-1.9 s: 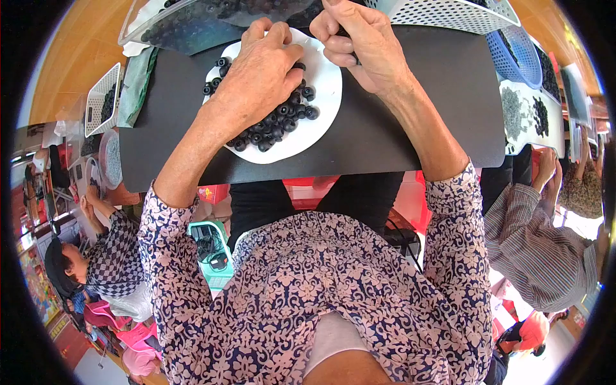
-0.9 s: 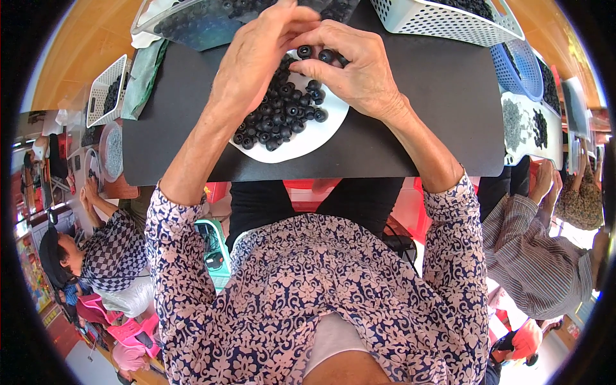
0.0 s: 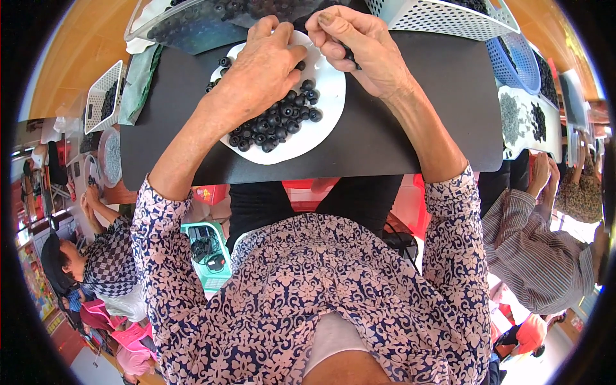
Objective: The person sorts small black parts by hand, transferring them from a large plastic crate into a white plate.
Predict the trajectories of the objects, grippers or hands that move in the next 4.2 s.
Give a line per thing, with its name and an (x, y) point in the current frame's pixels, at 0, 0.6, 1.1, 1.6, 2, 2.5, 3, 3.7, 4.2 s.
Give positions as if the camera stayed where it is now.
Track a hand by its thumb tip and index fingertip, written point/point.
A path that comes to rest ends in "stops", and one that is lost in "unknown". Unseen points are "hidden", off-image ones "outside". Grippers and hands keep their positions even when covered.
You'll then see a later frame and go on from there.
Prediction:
handful of small black parts: (349, 54) (337, 53) (331, 55) (340, 48) (347, 42) (332, 48) (342, 40) (325, 50) (328, 48)
left hand: (294, 69)/(298, 54) (285, 42)/(300, 50) outside/(331, 21) (281, 1)/(311, 15) (302, 85)/(306, 71) (285, 34)/(298, 37) (283, 32)/(300, 29) (289, 2)/(324, 14) (288, 13)/(320, 15)
right hand: (324, 20)/(308, 32) (292, 66)/(290, 36) (292, 66)/(294, 50) (306, 32)/(303, 38) (329, 10)/(322, 31) (294, 60)/(290, 37) (300, 55)/(294, 30) (294, 62)/(292, 42) (296, 58)/(291, 44)

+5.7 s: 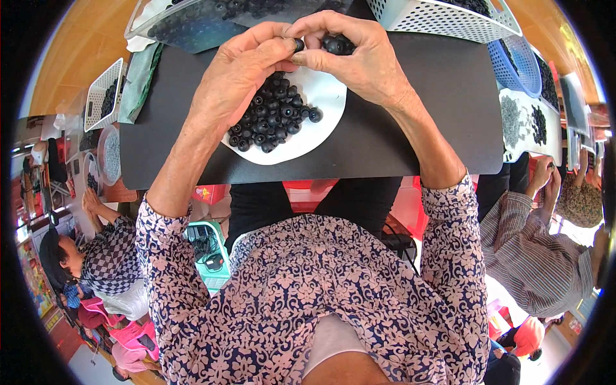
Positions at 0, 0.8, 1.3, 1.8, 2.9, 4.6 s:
handful of small black parts: (337, 44) (320, 56) (322, 57) (377, 3) hidden hidden
left hand: (287, 39)/(303, 37) (278, 4)/(325, 20) (277, 9)/(319, 15) (251, 95)/(276, 78) (291, 74)/(306, 66) (302, 53)/(323, 54)
right hand: (296, 63)/(292, 34) (291, 69)/(291, 46) (295, 57)/(289, 42) outside (359, 40)/(355, 31) (333, 67)/(329, 39)

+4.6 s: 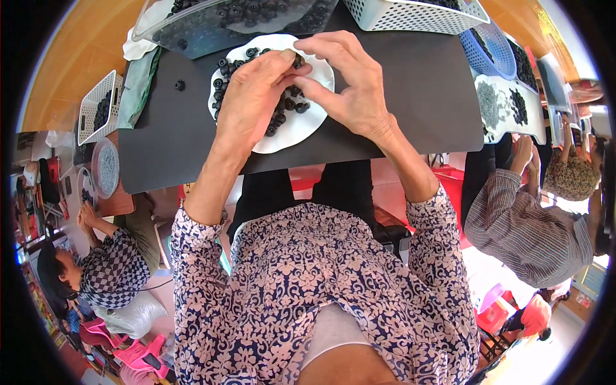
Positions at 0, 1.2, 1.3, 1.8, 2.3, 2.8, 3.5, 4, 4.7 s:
handful of small black parts: hidden (320, 44) (331, 31) (318, 79) (311, 66) (305, 55) (319, 48) (330, 42) (308, 66)
left hand: (282, 58)/(301, 59) (252, 100)/(261, 91) (199, 91)/(196, 78) (190, 81)/(187, 73) (256, 79)/(255, 59) (195, 77)/(198, 68) (256, 75)/(257, 59) (255, 91)/(258, 71) (260, 89)/(259, 70)
right hand: (311, 70)/(307, 45) (306, 53)/(307, 43) (321, 36)/(311, 26) (273, 87)/(268, 71) (264, 100)/(260, 78) (294, 65)/(294, 58) (305, 19)/(289, 29) (298, 36)/(288, 44) (271, 76)/(268, 64)

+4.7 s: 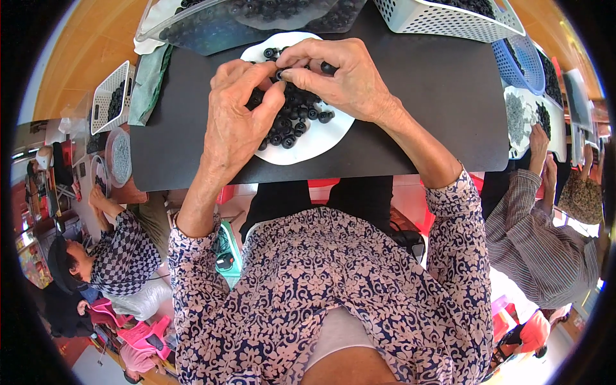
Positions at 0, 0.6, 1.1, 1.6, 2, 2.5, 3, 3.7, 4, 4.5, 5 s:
handful of small black parts: (327, 67) (333, 61) (331, 69) (320, 72) (314, 68) hidden hidden (324, 61) (326, 57) hidden hidden
left hand: (276, 91)/(275, 70) (290, 74)/(299, 67) (276, 69)/(293, 66) (256, 44)/(283, 52) (273, 27)/(327, 30) (254, 49)/(260, 36) (269, 51)/(263, 42) (280, 42)/(294, 50) (293, 13)/(327, 27) (286, 28)/(300, 29) (289, 51)/(288, 42)
right hand: (287, 78)/(284, 64) (290, 66)/(282, 56) (291, 84)/(279, 56) (286, 88)/(282, 63) (292, 76)/(291, 57) (328, 28)/(325, 46) (310, 42)/(307, 47) (294, 76)/(289, 56) (296, 69)/(293, 49) (316, 36)/(313, 39) (332, 19)/(323, 43)

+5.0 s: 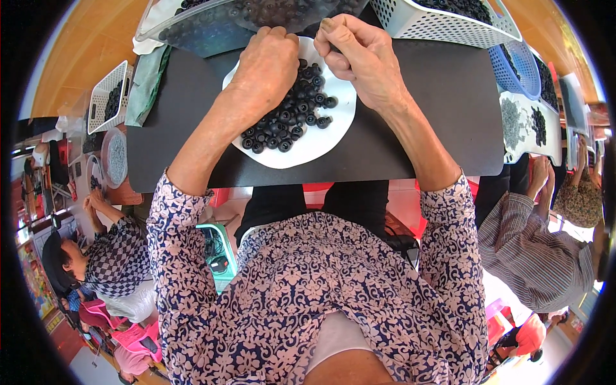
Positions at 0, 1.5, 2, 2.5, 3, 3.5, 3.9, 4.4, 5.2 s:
handful of small black parts: hidden (323, 64) (349, 65) hidden hidden hidden hidden (335, 58) (319, 71)
small black round part: hidden hidden hidden hidden hidden hidden hidden (286, 50) (304, 65)
left hand: (287, 55)/(287, 47) (304, 34)/(331, 42) (287, 79)/(290, 64) (283, 80)/(285, 70) (279, 76)/(279, 66) (281, 77)/(278, 68) (280, 81)/(278, 68) (274, 53)/(287, 54) (300, 19)/(334, 34)
right hand: (330, 24)/(321, 47) (298, 72)/(292, 55) (326, 37)/(317, 48) (324, 34)/(318, 59) (316, 38)/(313, 58) (314, 41)/(309, 56) (313, 44)/(309, 56) (300, 68)/(297, 47) (298, 80)/(295, 52)

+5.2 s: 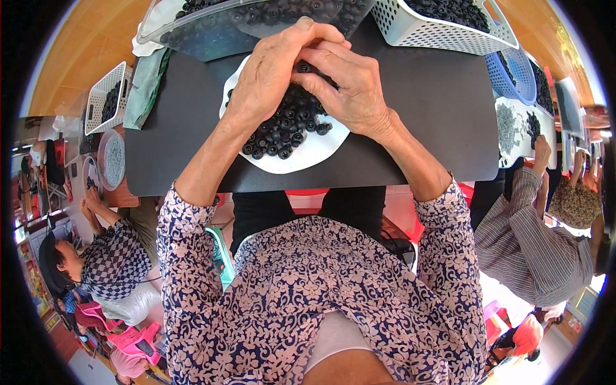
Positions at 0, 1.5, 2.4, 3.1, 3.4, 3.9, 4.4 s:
handful of small black parts: (318, 74) (340, 60) (317, 68) (320, 64) (341, 72) (336, 69) (331, 67)
left hand: (301, 24)/(332, 38) (294, 61)/(308, 57) (292, 63)/(307, 73) (302, 31)/(332, 34) (290, 53)/(298, 51) (296, 108)/(290, 93) (284, 63)/(296, 64)
right hand: (298, 82)/(295, 55) (304, 69)/(300, 51) (296, 81)/(292, 55) (299, 75)/(297, 52) (321, 42)/(309, 49) (322, 47)/(312, 62) (299, 81)/(293, 54)

